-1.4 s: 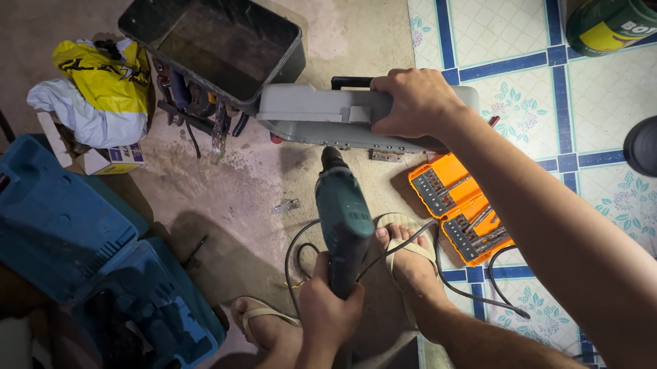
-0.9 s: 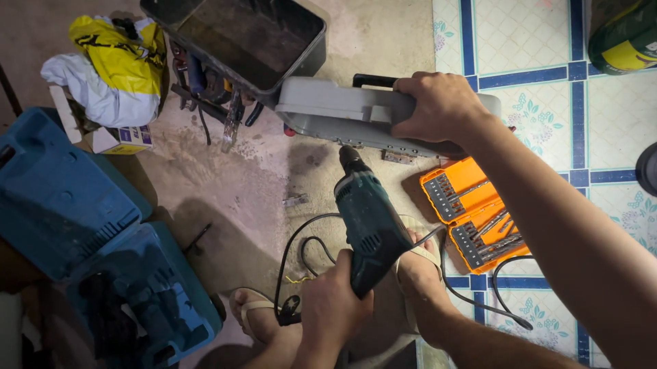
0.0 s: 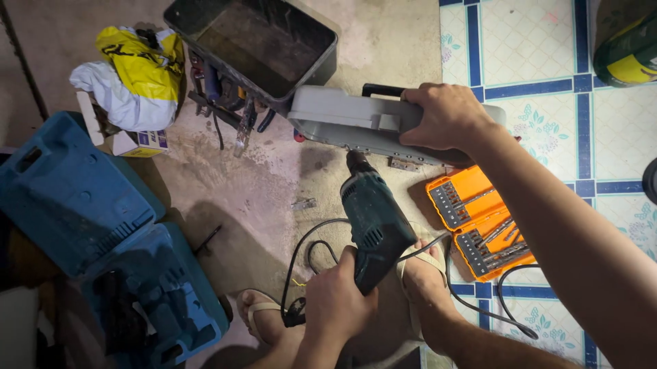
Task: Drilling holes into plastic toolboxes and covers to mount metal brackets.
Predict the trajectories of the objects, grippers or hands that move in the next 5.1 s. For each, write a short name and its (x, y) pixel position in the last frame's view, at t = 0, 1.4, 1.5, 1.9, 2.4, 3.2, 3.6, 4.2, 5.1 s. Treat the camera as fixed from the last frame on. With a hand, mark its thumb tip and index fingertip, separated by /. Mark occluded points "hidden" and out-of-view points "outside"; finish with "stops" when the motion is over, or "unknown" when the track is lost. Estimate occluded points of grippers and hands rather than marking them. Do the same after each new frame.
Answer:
teal corded power drill: (376, 223) (314, 201) (310, 203) (308, 201) (318, 204) (382, 229) (381, 227) (380, 222) (380, 214)
left hand: (372, 281)/(356, 254) (320, 262)/(320, 248) (317, 260)/(318, 248) (316, 260)/(318, 248) (328, 264)/(328, 251) (374, 283)/(362, 267) (374, 281)/(362, 264) (376, 279)/(360, 260) (380, 273)/(361, 251)

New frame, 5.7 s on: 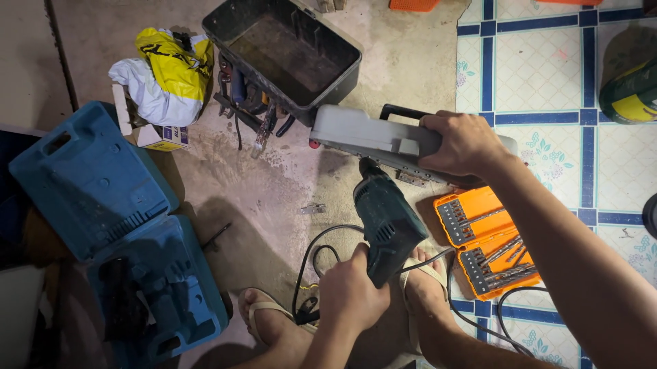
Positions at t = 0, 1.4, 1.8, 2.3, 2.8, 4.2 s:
teal corded power drill: (386, 221) (348, 202) (325, 205) (307, 199) (311, 194) (325, 184)
left hand: (382, 279)/(368, 258) (349, 260)/(349, 244) (331, 261)/(333, 252) (312, 250)/(316, 241) (317, 243)/(321, 238) (333, 229)/(333, 229)
right hand: (422, 166)/(424, 129) (423, 163)/(425, 125) (422, 164)/(425, 126) (420, 160)/(425, 126) (418, 134)/(413, 109) (418, 126)/(409, 106)

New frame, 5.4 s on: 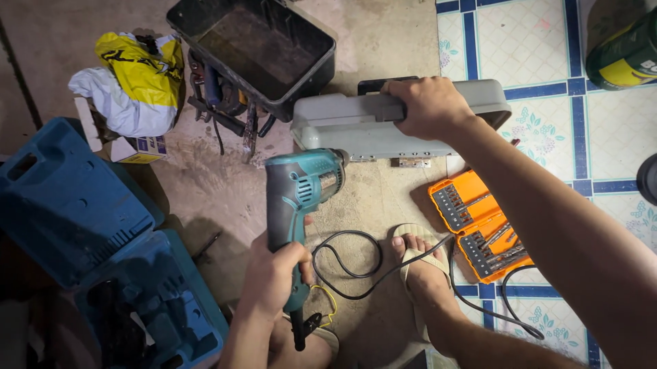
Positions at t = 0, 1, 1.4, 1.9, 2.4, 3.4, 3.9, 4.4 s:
teal corded power drill: (293, 193) (298, 191) (296, 186) (300, 184) (311, 181) (313, 162) (324, 156) (327, 155)
gray plastic toolbox lid with black handle: (398, 121) (398, 120) (395, 119) (395, 118) (394, 119) (403, 107) stops
left hand: (301, 247)/(311, 221) (305, 248)/(314, 225) (304, 245)/(314, 219) (307, 242)/(317, 219) (317, 227)/(321, 218) (322, 197)/(316, 209) (326, 193)/(318, 209) (328, 195)/(318, 211)
right hand: (396, 118)/(388, 93) (395, 118)/(387, 92) (394, 121)/(386, 94) (393, 123)/(384, 94) (392, 120)/(386, 94) (404, 87)/(397, 81) stops

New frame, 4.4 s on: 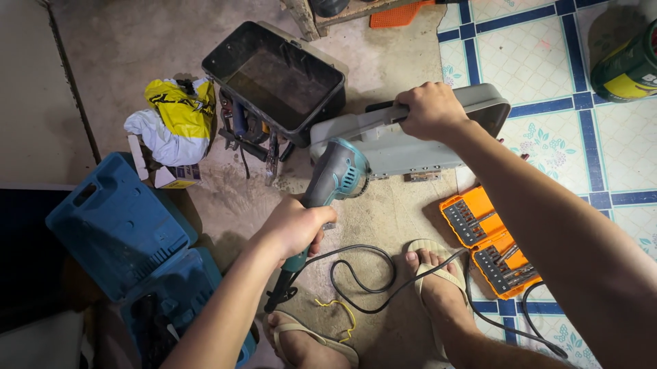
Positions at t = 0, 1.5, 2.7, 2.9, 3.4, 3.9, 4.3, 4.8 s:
teal corded power drill: (333, 179) (329, 186) (307, 193) (307, 188) (318, 185) (318, 185) (318, 185) (324, 185)
gray plastic toolbox lid with black handle: (408, 133) (407, 137) (400, 140) (403, 138) (401, 140) stops
left hand: (334, 215)/(325, 229) (333, 222)/(325, 229) (316, 236)/(314, 230) (315, 234)/(313, 229) (325, 228)/(323, 221) (326, 227)/(323, 222) (326, 228)/(321, 221) (331, 227)/(327, 222)
right hand: (411, 116)/(401, 111) (409, 134)/(402, 118) (403, 140)/(401, 112) (405, 141)/(407, 108) (400, 149)/(405, 115) (401, 151)/(403, 117) stops

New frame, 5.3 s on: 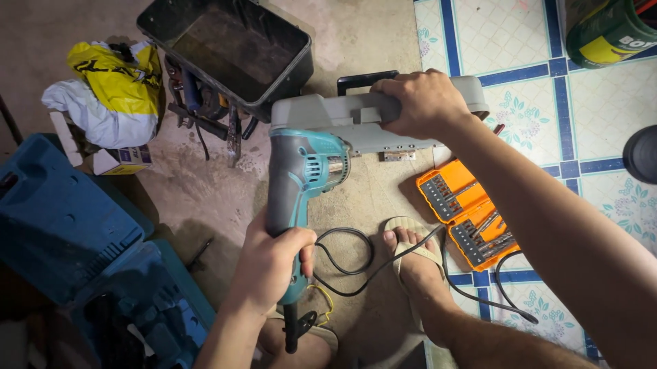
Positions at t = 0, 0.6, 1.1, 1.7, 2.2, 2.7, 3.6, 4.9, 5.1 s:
teal corded power drill: (299, 176) (285, 174) (288, 171) (290, 170) (290, 169) (294, 168) (292, 169) (303, 170) (305, 171)
left hand: (311, 230)/(309, 226) (299, 224)/(299, 220) (302, 222)/(302, 224) (302, 222)/(299, 220) (303, 220)/(300, 221) (307, 217)/(309, 211) (304, 216)/(305, 222) (311, 219)/(310, 230) (312, 220)/(310, 232)

